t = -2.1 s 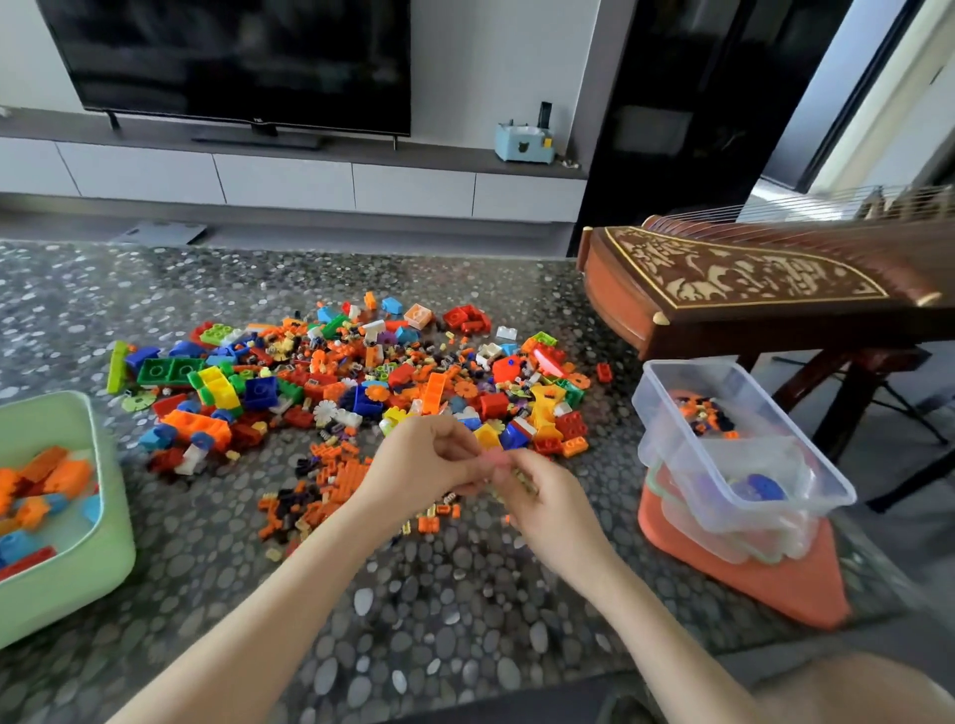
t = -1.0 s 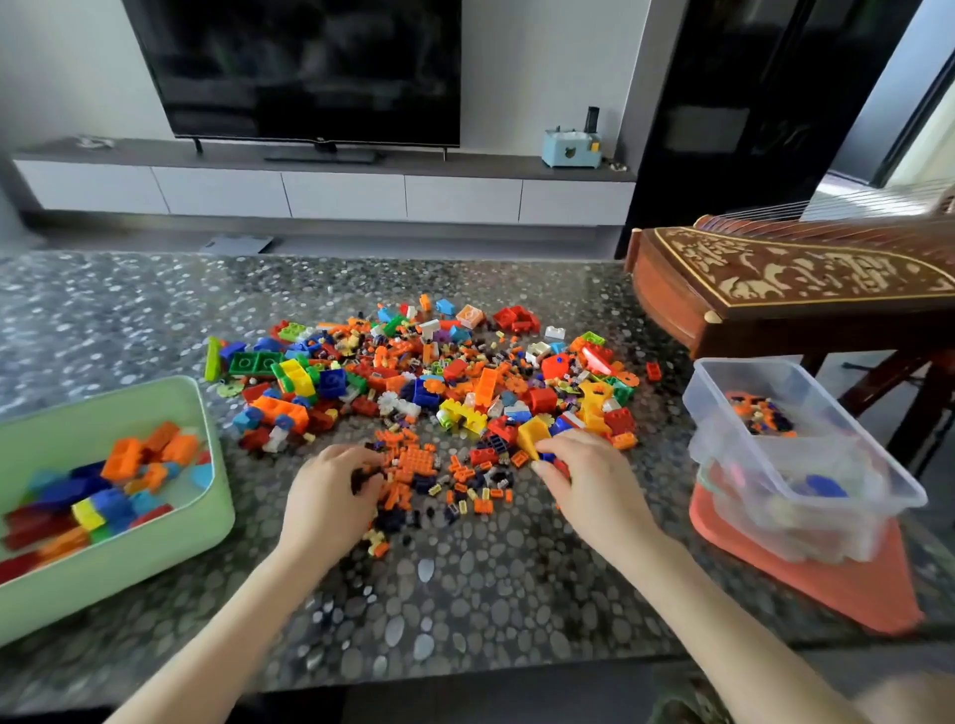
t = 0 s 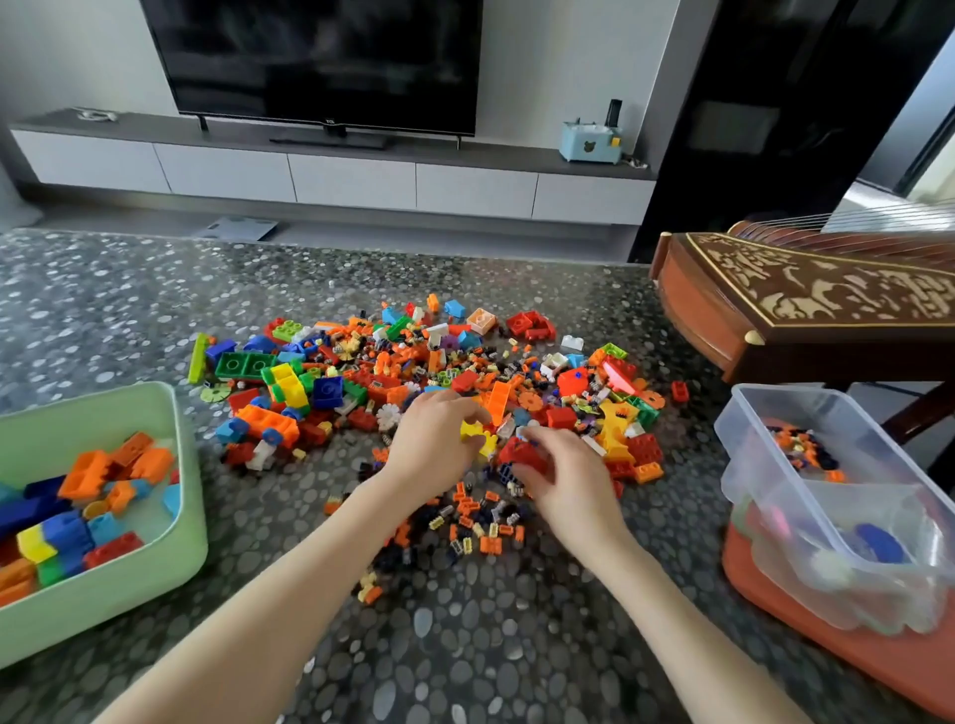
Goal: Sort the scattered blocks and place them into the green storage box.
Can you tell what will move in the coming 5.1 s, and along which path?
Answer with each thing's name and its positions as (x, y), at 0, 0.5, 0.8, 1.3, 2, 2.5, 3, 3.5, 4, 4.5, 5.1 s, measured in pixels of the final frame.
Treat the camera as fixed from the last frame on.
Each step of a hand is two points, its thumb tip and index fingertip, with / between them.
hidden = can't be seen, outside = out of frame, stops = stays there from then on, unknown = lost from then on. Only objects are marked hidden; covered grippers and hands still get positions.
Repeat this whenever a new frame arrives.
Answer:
yellow square block: (548, 467) (546, 467) (569, 419) (648, 463) (471, 476) (340, 485) (200, 492) (43, 499) stops
narrow red block: hidden hidden (590, 504) (590, 504) (590, 490) (281, 448) hidden hidden hidden hidden hidden
dark blue hexagonal block: hidden hidden hidden hidden (535, 444) (175, 428) outside stops
blue square block: (578, 459) (578, 459) (578, 459) (578, 459) (578, 459) (578, 459) (578, 459) (568, 460) (659, 436) (613, 496) (629, 485)
left hand: (483, 428)/(489, 408) (527, 466)/(503, 436) (531, 412)/(492, 401) (548, 416)/(564, 442) (549, 438)/(530, 434) (172, 442)/(155, 440) (86, 428)/(110, 399) (460, 451)/(471, 435) (521, 458)/(514, 422) (530, 468)/(500, 431) (468, 421)/(463, 453)
right hand: (518, 454)/(518, 423) (521, 472)/(551, 437) (574, 397)/(575, 433) (664, 457)/(613, 457) (567, 489)/(589, 490) (260, 418)/(285, 444) (291, 417)/(276, 428) (550, 457)/(567, 424) (670, 419)/(644, 431) (592, 484)/(606, 476) (613, 472)/(607, 449)

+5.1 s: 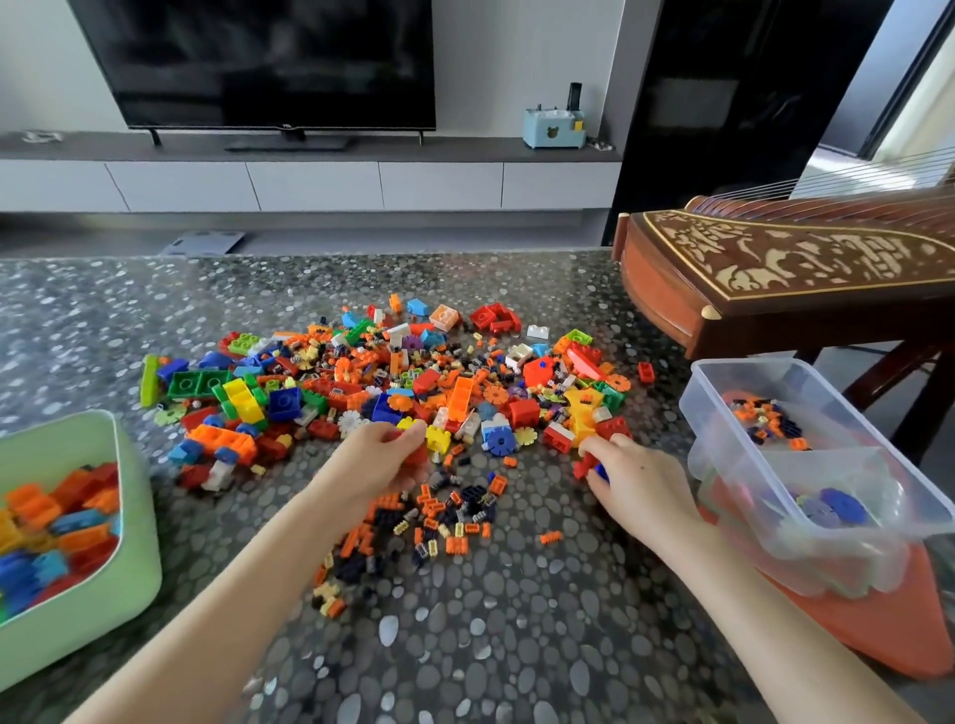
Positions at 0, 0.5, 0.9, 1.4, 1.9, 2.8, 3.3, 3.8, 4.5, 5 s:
blue square block: (600, 470) (575, 465) (542, 455) (504, 444) (469, 433) (102, 557) stops
long orange block: (460, 397) (460, 397) (462, 389) (452, 374) (452, 371) (41, 497) (41, 497) (41, 497) hidden hidden
long yellow block: (430, 437) (431, 434) (437, 430) (409, 406) (425, 411) (55, 531) stops
orange car block with blue wheels: (221, 443) (221, 443) (221, 443) (221, 443) (221, 443) (221, 443) (225, 444) (329, 436) (315, 408) outside
yellow car block with green wheels: (242, 402) (242, 402) (242, 402) (242, 402) (242, 402) (242, 402) (242, 402) (270, 396) (207, 391) (16, 510)
left hand: (428, 420)/(426, 453) (433, 425)/(437, 397) (443, 419)/(438, 407) (397, 390)/(401, 389) (406, 409)/(412, 408) outside (181, 439)/(201, 414) (280, 409)/(266, 369) (197, 355)/(212, 401) outside/(10, 401)
right hand: (580, 459)/(575, 436) (539, 437)/(528, 421) (438, 383)/(476, 418) (442, 383)/(440, 399) (436, 385)/(431, 399) (18, 451)/(76, 487) (213, 463)/(232, 438) (336, 447)/(338, 436) (338, 404)/(326, 424) (210, 417)/(212, 417)

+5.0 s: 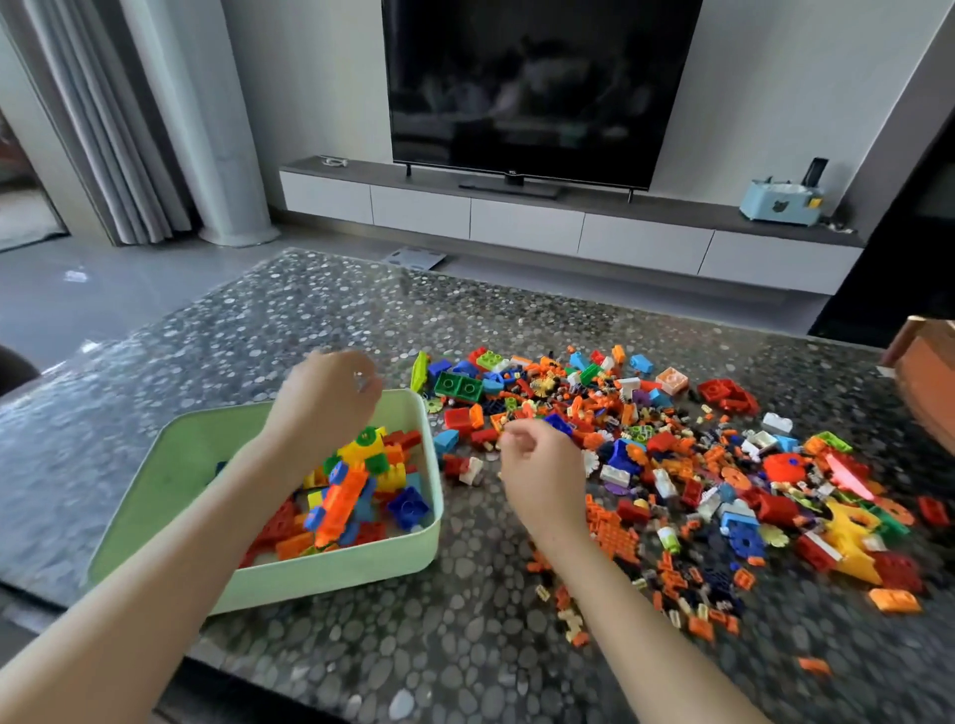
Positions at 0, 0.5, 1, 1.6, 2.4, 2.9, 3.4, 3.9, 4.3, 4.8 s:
dark blue square block: (557, 425) (604, 409) hidden hidden (504, 478) (425, 481) (350, 485) stops
green rectangular block: hidden (546, 430) (546, 430) (546, 430) (546, 430) (546, 430) (546, 430) (559, 447) (631, 464) (484, 447)
small white block: hidden hidden hidden hidden hidden hidden (577, 419) (555, 435) (533, 450) (500, 473)
left hand: (375, 367)/(376, 371) (514, 428)/(520, 423) (540, 446)/(532, 434) (565, 529)/(541, 498) (426, 415)/(386, 437) (441, 395)/(445, 404) (466, 457)/(480, 451) (516, 479)/(500, 464) (564, 484)/(558, 464) (399, 421)/(390, 429)
right hand: (506, 425)/(499, 424) (608, 410)/(599, 396) (617, 458)/(608, 443) (629, 491)/(631, 496) (475, 429)/(465, 437) (540, 430)/(550, 428) (580, 414)/(567, 407) (591, 435)/(577, 431) (656, 494)/(645, 470) (479, 439)/(461, 434)

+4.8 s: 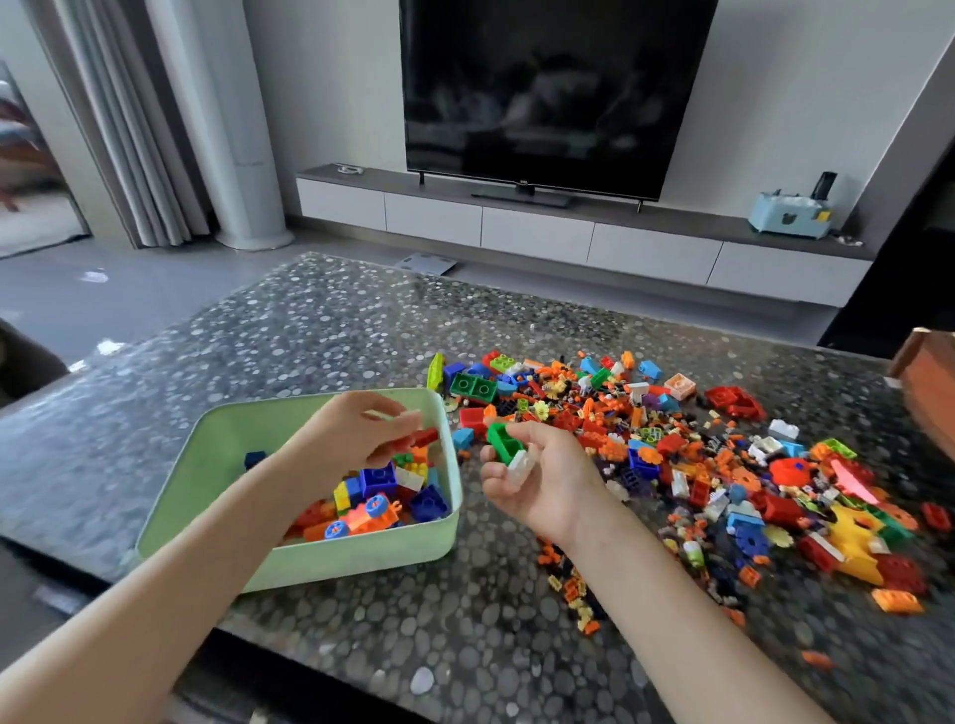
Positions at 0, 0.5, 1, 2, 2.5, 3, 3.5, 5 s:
green rectangular block: (503, 442) (400, 483) stops
small white block: (518, 467) (419, 525) (419, 525) hidden hidden hidden hidden hidden
light blue block: (463, 437) (463, 437) (482, 456) (654, 476) (629, 482) hidden hidden (457, 464)
orange square block: hidden hidden hidden (537, 429) (537, 429) (536, 430) (575, 445) (433, 419)
left hand: (424, 416)/(415, 423) (393, 396)/(387, 390) (443, 378)/(461, 373) (599, 493)/(578, 467) (503, 406)/(497, 415) (513, 413)/(493, 425) (540, 414)/(535, 433) (392, 438)/(385, 426)
right hand: (499, 434)/(482, 429) (505, 415)/(495, 403) (496, 440)/(468, 437) (618, 464)/(612, 463) (609, 446)/(607, 458) (555, 429)/(544, 403) (578, 435)/(591, 469) (416, 428)/(425, 419)

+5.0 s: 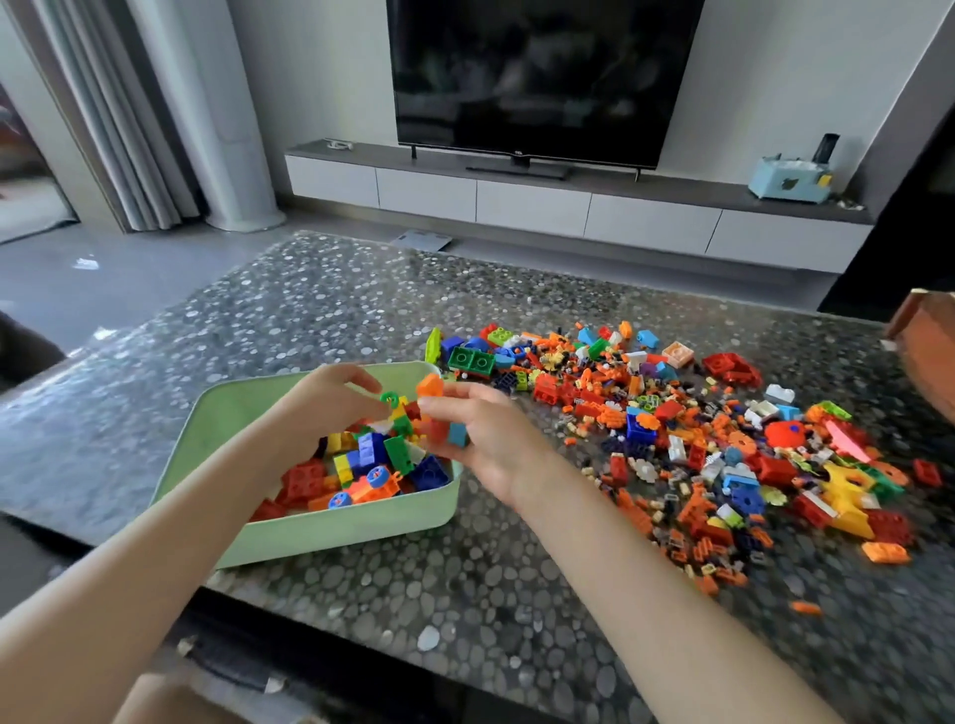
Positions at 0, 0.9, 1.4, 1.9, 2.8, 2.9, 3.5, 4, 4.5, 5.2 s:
light blue block: (457, 434) (423, 485) stops
orange square block: (431, 391) (365, 429) (365, 429) (365, 429) (365, 429) (365, 429) (365, 429) hidden hidden hidden
dark blue block: (640, 431) (640, 431) (638, 430) (639, 417) hidden hidden hidden hidden hidden (429, 408)
white rectangular block: (676, 448) (676, 448) (676, 448) (727, 441) (721, 450) (746, 453) (640, 430) (543, 410) (444, 454) hidden
small red block: hidden hidden hidden hidden hidden (692, 432) (751, 484) (522, 417) (441, 479) hidden
left hand: (391, 411)/(384, 399) (608, 420)/(611, 411) (645, 422)/(621, 411) (639, 399)/(632, 395) (648, 433)/(639, 446) (650, 428)/(639, 434) (641, 419)/(639, 423) (440, 377)/(452, 365) (444, 357)/(457, 352) (680, 396)/(676, 390)
right hand: (414, 399)/(423, 391) (643, 485)/(643, 485) (694, 432)/(695, 444) (727, 437)/(711, 456) (679, 443)/(691, 455) (693, 437)/(702, 443) (733, 450)/(715, 453) (529, 374)/(505, 389) (611, 408)/(590, 410) (703, 485)/(696, 489)

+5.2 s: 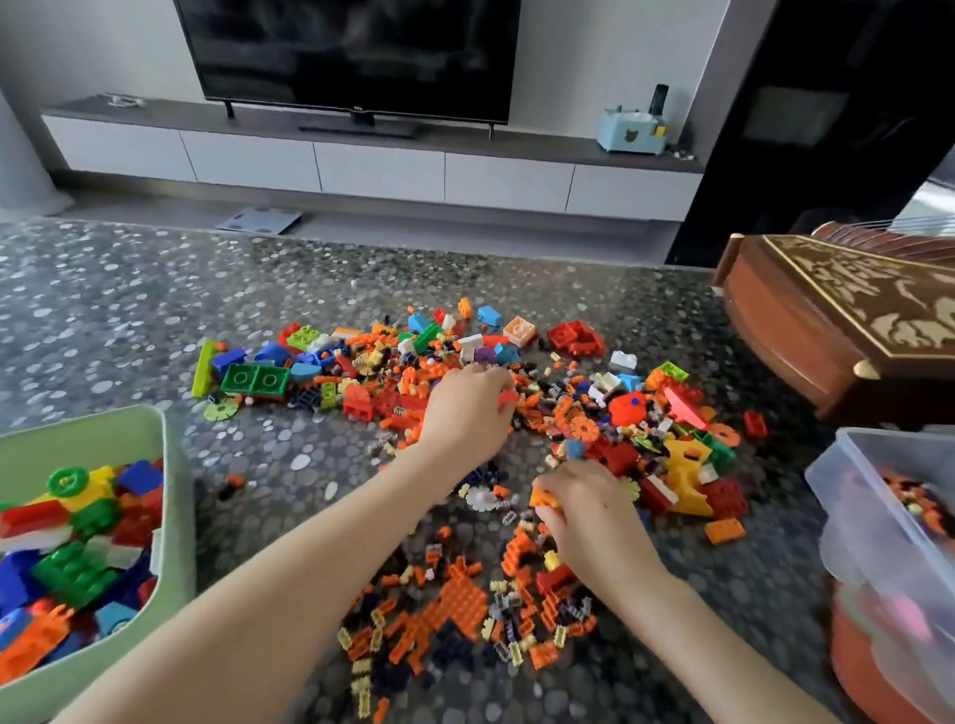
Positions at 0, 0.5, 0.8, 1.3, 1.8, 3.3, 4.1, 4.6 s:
red rounded block: (507, 397) (508, 407) (485, 437) hidden hidden hidden hidden hidden
small orange block: (545, 500) (636, 480) (657, 500) (667, 514) (677, 529) (443, 516) (100, 587) (100, 587)
left hand: (509, 388)/(507, 379) (493, 398)/(505, 391) (505, 434)/(505, 431) (534, 502)/(547, 505) (633, 538)/(605, 508) (155, 467)/(194, 471) (300, 457)/(337, 452) (509, 513)/(525, 501)
right hand: (542, 491)/(535, 497) (635, 470)/(613, 469) (652, 490)/(622, 484) (556, 483)/(598, 502) (665, 471)/(651, 495) (378, 496)/(375, 503) (552, 526)/(546, 500) (579, 538)/(566, 509)

